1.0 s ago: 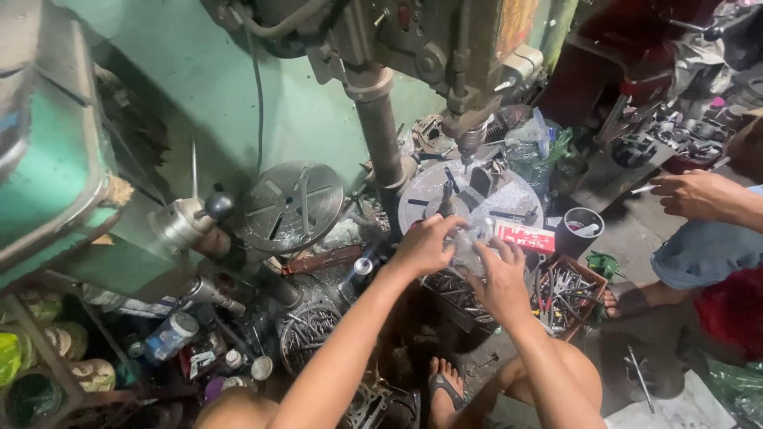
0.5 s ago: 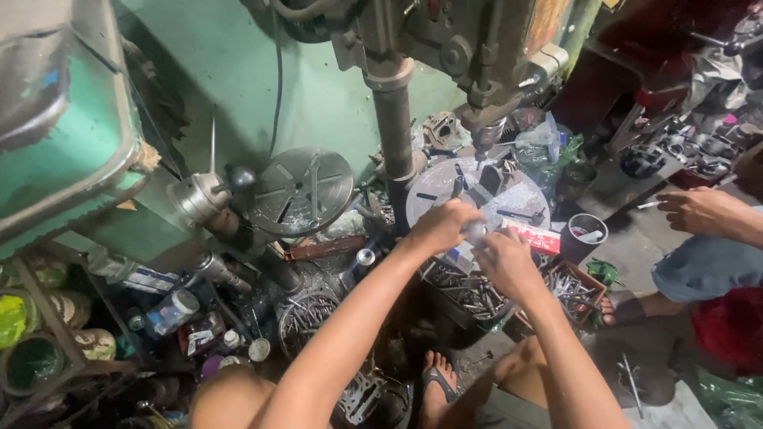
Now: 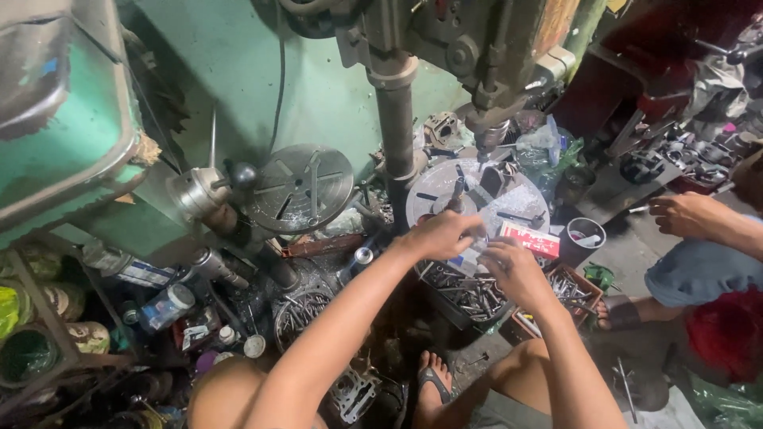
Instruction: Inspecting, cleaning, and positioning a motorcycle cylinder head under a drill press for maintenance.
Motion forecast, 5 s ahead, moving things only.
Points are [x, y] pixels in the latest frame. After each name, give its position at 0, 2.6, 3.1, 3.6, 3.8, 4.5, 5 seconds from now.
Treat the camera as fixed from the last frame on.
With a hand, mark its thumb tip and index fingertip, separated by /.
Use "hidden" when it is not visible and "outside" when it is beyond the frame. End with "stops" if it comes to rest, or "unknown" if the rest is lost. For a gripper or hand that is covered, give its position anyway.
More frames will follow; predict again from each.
clear plastic packet with label: [473, 247] [169, 227] [222, 217] [181, 228] [181, 228] hidden hidden
left hand: [474, 242]/[490, 230] [177, 236]/[159, 222] [216, 219]/[209, 208] [146, 246]/[122, 239] [122, 282]/[123, 289] [308, 367]/[303, 369] [320, 376]/[320, 404]

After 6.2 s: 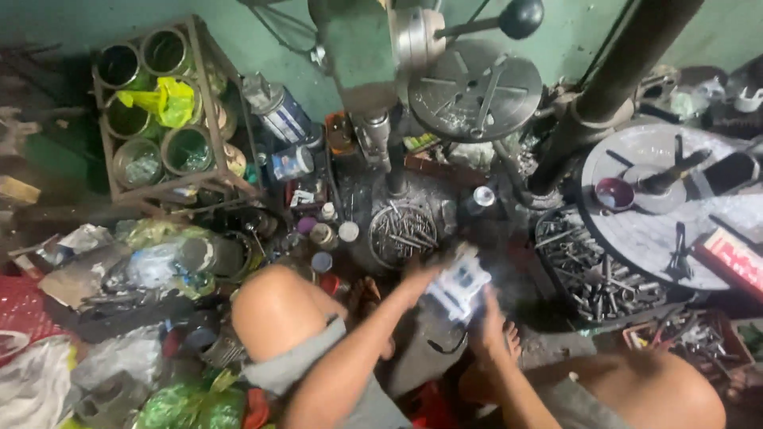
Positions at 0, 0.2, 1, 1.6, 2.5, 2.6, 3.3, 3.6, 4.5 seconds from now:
aluminium motorcycle cylinder head: [459, 286] [444, 308] [434, 301] stops
small dark purple cup: [614, 193] [614, 193] [614, 193] [601, 192] [339, 184] [332, 172] [319, 152] [318, 150] [329, 156]
brownish translucent plastic bottle: [340, 131] [340, 131] [339, 133] [338, 134] [250, 133] [252, 122] [268, 105] [272, 109] [264, 106]
left hand: [454, 265]/[418, 253] [437, 292]/[420, 287] [406, 241]/[397, 256] [348, 154]/[334, 117] [263, 140]/[244, 124] [263, 125]/[244, 117] [282, 110]/[266, 103] [282, 111]/[270, 107] [270, 104]/[256, 98]
right hand: [490, 287]/[487, 298] [469, 302]/[468, 310] [494, 243]/[526, 244] [573, 187]/[605, 180] [332, 205]/[341, 173] [320, 190]/[334, 155] [304, 168]/[317, 122] [303, 169]/[317, 121] [316, 174]/[328, 129]

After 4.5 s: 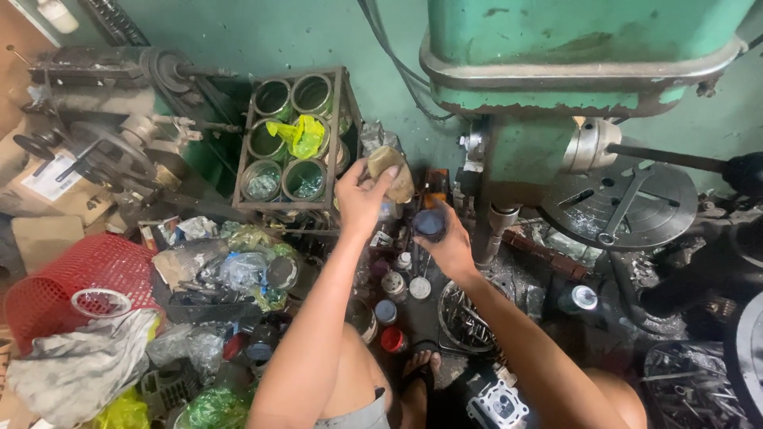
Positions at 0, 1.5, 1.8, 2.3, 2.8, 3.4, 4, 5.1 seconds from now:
left hand: [395, 170]/[382, 161] [398, 169]/[384, 159] [400, 170]/[388, 160] [400, 171]/[388, 160] [401, 169]/[388, 158] [412, 179]/[394, 167] stops

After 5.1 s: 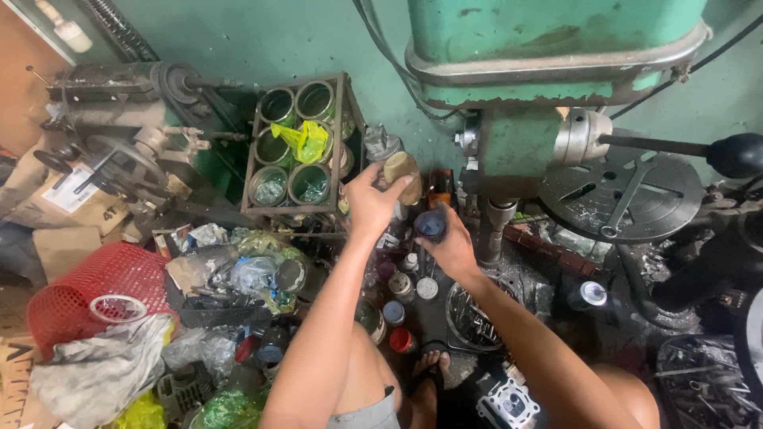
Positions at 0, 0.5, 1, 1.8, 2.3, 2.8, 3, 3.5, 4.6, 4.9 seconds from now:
aluminium motorcycle cylinder head: [510, 403] [510, 403] [510, 403] [510, 403] [510, 403] [507, 406] [514, 400] [496, 403] [581, 418] [608, 420]
small dark purple cup: [430, 224] [432, 224] [432, 224] [602, 298] outside outside stops
left hand: [415, 178]/[396, 167] [413, 182]/[394, 170] [414, 181]/[396, 170] [428, 228]/[420, 222] [516, 358]/[514, 329] [511, 344]/[498, 326] [506, 374]/[484, 358] [498, 367]/[479, 386] [572, 362]/[575, 342] [630, 375]/[627, 347]
right hand: [417, 240]/[439, 202] [419, 239]/[441, 201] [417, 238]/[441, 200] [595, 318]/[646, 286] outside [538, 400]/[567, 413] [531, 384]/[543, 417] [512, 382]/[523, 419] [660, 426]/[605, 401] outside/[630, 398]

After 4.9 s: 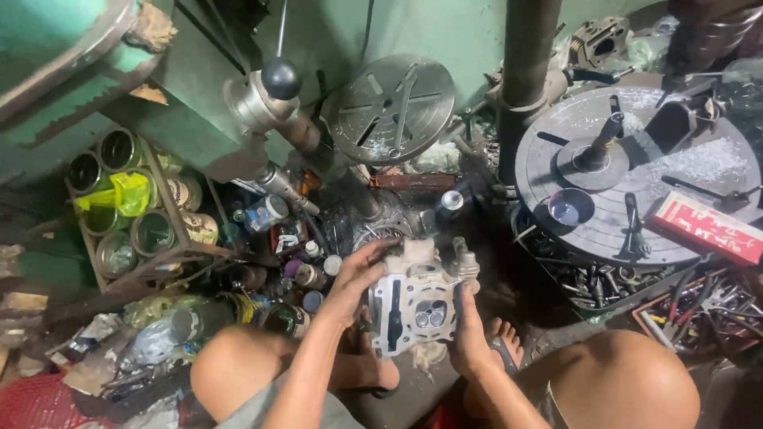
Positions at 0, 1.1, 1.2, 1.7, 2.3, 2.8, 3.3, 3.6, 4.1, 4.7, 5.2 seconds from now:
aluminium motorcycle cylinder head: [417, 305] [439, 284] [438, 282] [432, 274] [430, 273] [454, 270] [437, 278] [436, 280] [437, 279] [426, 289] [408, 297]
left hand: [387, 268]/[399, 245] [570, 239]/[571, 212] [574, 237]/[571, 211] [576, 233]/[570, 213] [578, 236]/[574, 211] [469, 266]/[483, 248] [397, 317]/[411, 298] [395, 319]/[408, 300] [389, 326]/[405, 306] [375, 321]/[387, 297] [362, 308]/[349, 266]
right hand: [468, 285]/[444, 277] [465, 264]/[470, 262] [464, 262]/[468, 258] [456, 262]/[461, 264] [461, 274]/[464, 259] [456, 288]/[462, 268] [439, 300]/[470, 278] [437, 299]/[464, 278] [438, 298]/[469, 277] [451, 284]/[450, 270] [439, 276]/[411, 279]

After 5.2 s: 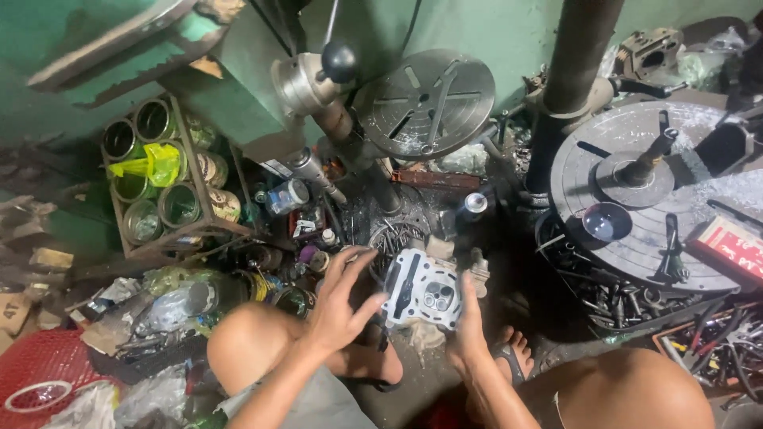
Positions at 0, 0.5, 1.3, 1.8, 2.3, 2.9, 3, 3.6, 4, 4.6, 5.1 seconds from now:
aluminium motorcycle cylinder head: [429, 291] [395, 284] [338, 292] [378, 316] [402, 293] [353, 274] [347, 270] [332, 238] [325, 228] stops
left hand: [385, 295]/[376, 253] [381, 298]/[372, 267] [324, 306]/[323, 289] [326, 296]/[362, 278] [351, 304]/[363, 283] [339, 274]/[337, 263] [337, 266]/[334, 262] [321, 221]/[325, 236] [307, 210]/[319, 224] [288, 193]/[313, 217] [292, 204]/[320, 218]
right hand: [464, 273]/[433, 273] [414, 289]/[430, 268] [362, 323]/[384, 274] [405, 267]/[397, 274] [444, 276]/[444, 269] [361, 256]/[389, 249] [352, 252]/[370, 250] [300, 205]/[322, 193] [306, 203]/[326, 196] stops

